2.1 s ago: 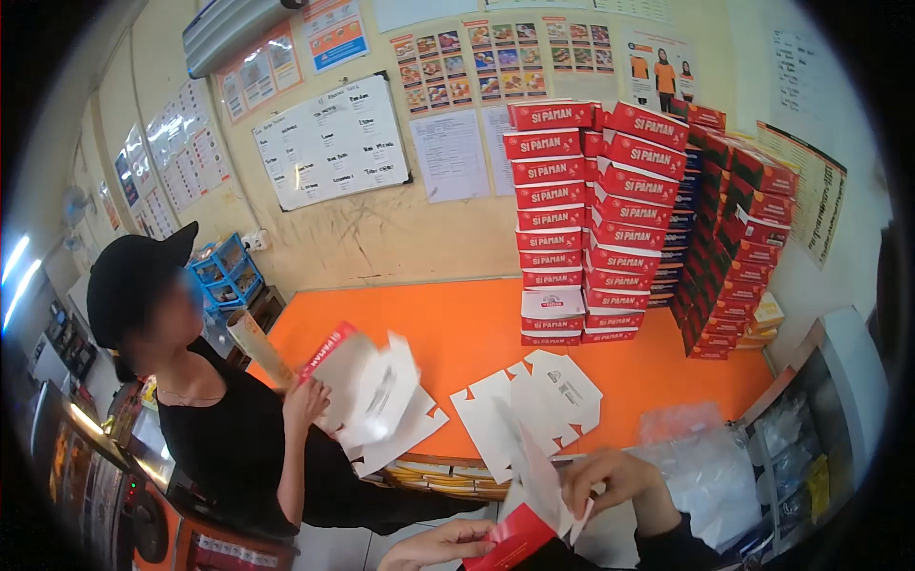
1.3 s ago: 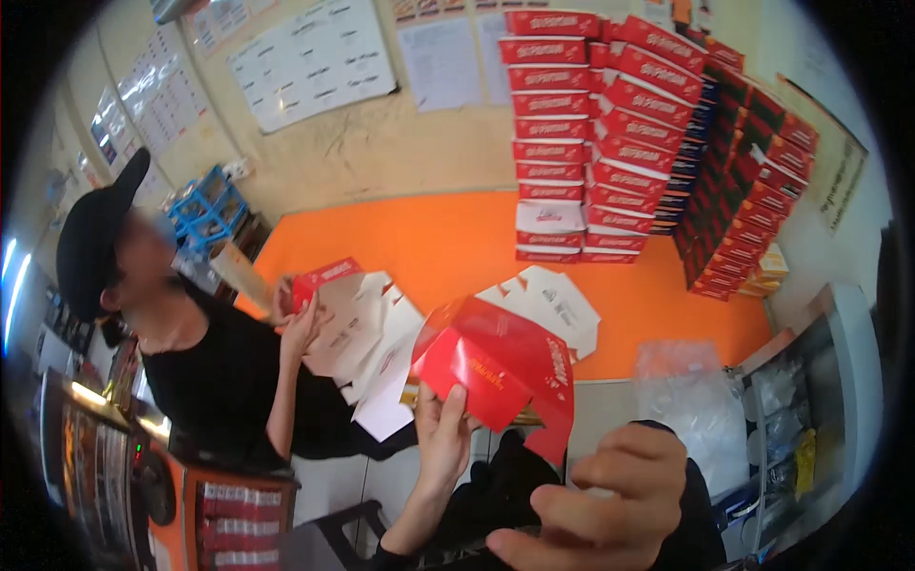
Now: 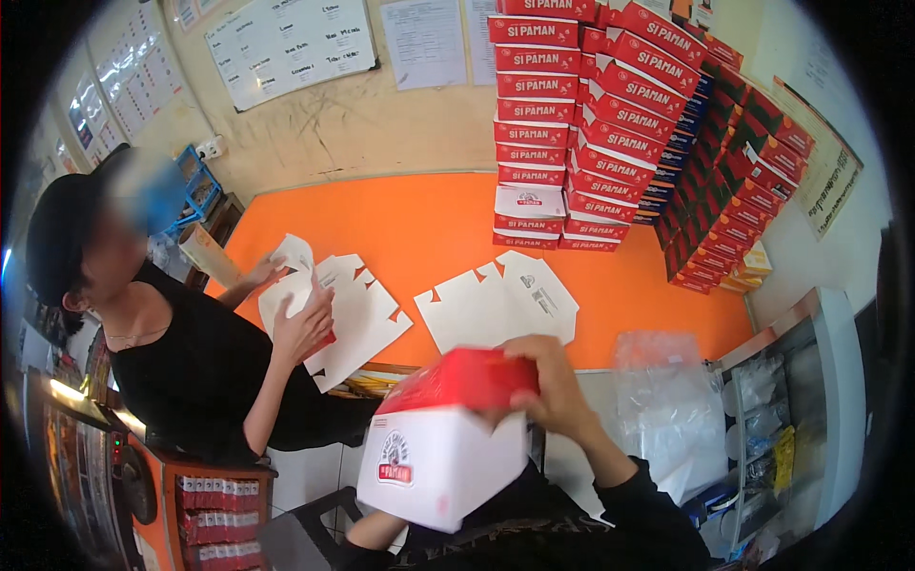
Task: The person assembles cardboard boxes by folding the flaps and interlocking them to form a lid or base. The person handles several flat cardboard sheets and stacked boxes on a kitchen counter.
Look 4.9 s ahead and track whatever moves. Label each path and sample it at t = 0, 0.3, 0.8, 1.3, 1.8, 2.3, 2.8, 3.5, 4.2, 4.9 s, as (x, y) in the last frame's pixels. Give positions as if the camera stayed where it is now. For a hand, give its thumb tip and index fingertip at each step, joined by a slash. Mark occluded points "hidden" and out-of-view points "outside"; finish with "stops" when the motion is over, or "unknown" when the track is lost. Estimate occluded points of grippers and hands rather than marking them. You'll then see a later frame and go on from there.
red and white folding cardboard box: (450, 435) (489, 394) (476, 435) (434, 384) (448, 426) (495, 466) (474, 440) (444, 420) (476, 404) (514, 467)
left hand: (489, 459)/(484, 407) (457, 461)/(476, 446) (500, 458)/(507, 452) (447, 398)/(439, 377) (471, 423)/(468, 406) (451, 522)/(474, 416) (473, 481)/(468, 394) (399, 389)/(436, 372) (464, 432)/(486, 414) (518, 461)/(488, 398)
right hand: (505, 382)/(512, 352) (554, 362)/(544, 363) (527, 449)/(531, 434) (478, 438)/(492, 399) (490, 442)/(493, 432) (555, 468)/(551, 438) (554, 429)/(528, 419) (510, 458)/(488, 456) (511, 393)/(522, 352) (508, 452)/(509, 398)

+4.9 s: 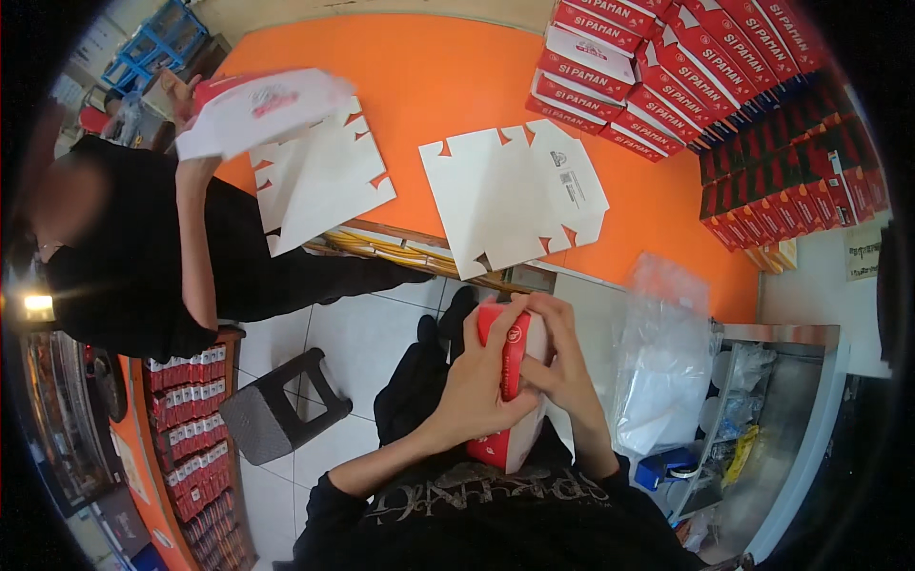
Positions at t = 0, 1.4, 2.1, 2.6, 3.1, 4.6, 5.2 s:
red and white folding cardboard box: (510, 383) (513, 169) (602, 47) stops
red and white folding cardboard box: (512, 194) (512, 194) (519, 180) (521, 181) (606, 265) (398, 449) (512, 335)
left hand: (522, 385)/(503, 298) (482, 194)/(442, 167) (422, 198)/(381, 182) (472, 264)/(446, 229) (491, 351)/(483, 338) (475, 333)/(440, 281) (450, 395)/(458, 385)
right hand: (513, 372)/(527, 302) (564, 217)/(595, 156) (514, 262)/(497, 235) (517, 260)/(505, 250) (629, 330)/(631, 301) (502, 329)/(509, 313) (577, 280)/(570, 286)

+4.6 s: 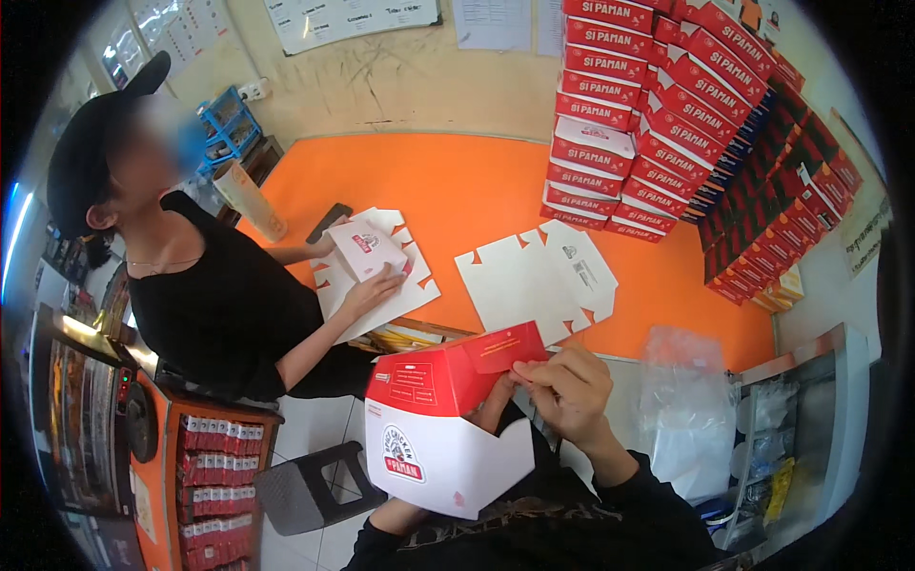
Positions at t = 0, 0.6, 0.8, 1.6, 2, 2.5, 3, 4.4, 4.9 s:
red and white folding cardboard box: (450, 421) (526, 387) (531, 434) (456, 348) (443, 387) (559, 405) (519, 390) (474, 381) (536, 442)
left hand: (503, 386)/(477, 344) (486, 450)/(493, 440) (508, 435)/(515, 432) (464, 367)/(458, 353) (493, 399)/(484, 379) (484, 496)/(502, 440) (511, 441)/(505, 361) (456, 397)/(492, 384) (532, 420)/(516, 372)
right hand: (523, 380)/(526, 364) (592, 354)/(587, 362) (569, 397)/(564, 385) (541, 374)/(546, 364) (517, 407)/(522, 400) (585, 414)/(597, 391) (559, 418)/(531, 381) (519, 404)/(524, 363) (527, 418)/(532, 376)

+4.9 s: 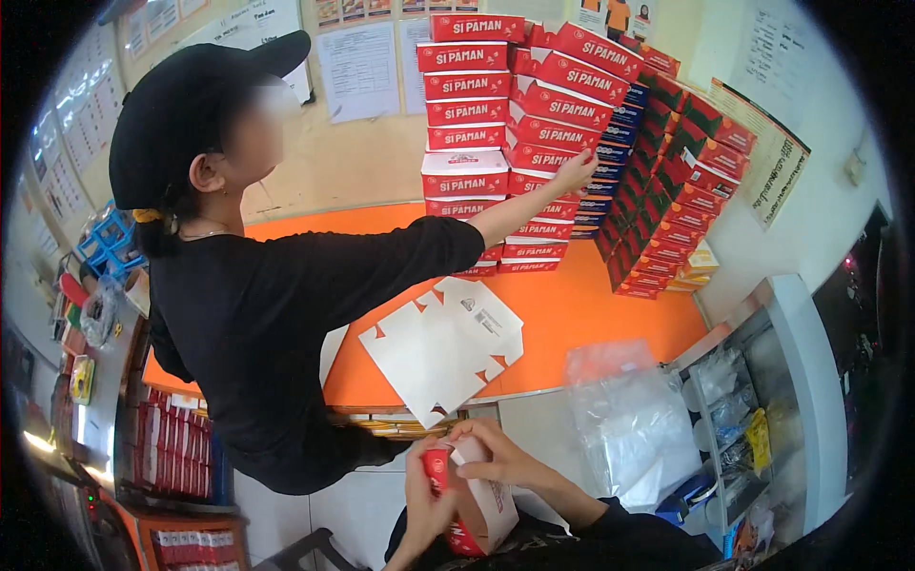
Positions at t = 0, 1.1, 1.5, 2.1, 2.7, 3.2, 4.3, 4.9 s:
red and white folding cardboard box: (472, 497) (459, 413) (512, 407) (531, 369) (522, 300) (502, 292) (468, 147) (472, 148)
left hand: (461, 478)/(433, 437) (448, 439)/(390, 417) (455, 407)/(440, 386) (495, 362)/(478, 339) (497, 300)/(464, 283) (487, 295)/(448, 269) (497, 139)/(482, 105) (538, 93)/(536, 88)
right hand: (458, 476)/(453, 436) (482, 457)/(531, 398) (548, 429)/(581, 377) (590, 353)/(597, 333) (581, 279)/(573, 277) (561, 272)/(554, 271) (602, 136)/(605, 123) (593, 83)/(594, 41)

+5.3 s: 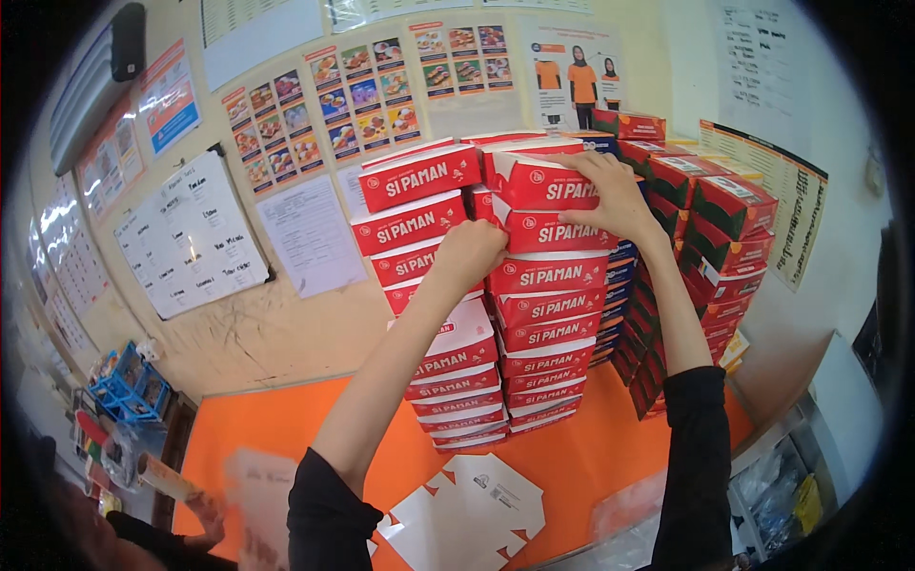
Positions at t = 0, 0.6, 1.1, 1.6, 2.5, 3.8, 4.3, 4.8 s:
assembled red and white Si Paman box: (550, 181) (545, 191) (541, 199) (527, 187) (555, 174) (555, 174) (547, 383) (586, 369)
assembled red and white Si Paman box: (558, 231) (542, 247) (544, 247) (531, 245) (550, 253) stops
left hand: (501, 254)/(495, 250) (507, 283)/(499, 280) (508, 281)/(498, 269) (535, 272)/(503, 264) (529, 357)/(526, 345) (520, 364)/(521, 359) (523, 383)/(522, 376) (564, 380)/(560, 367)

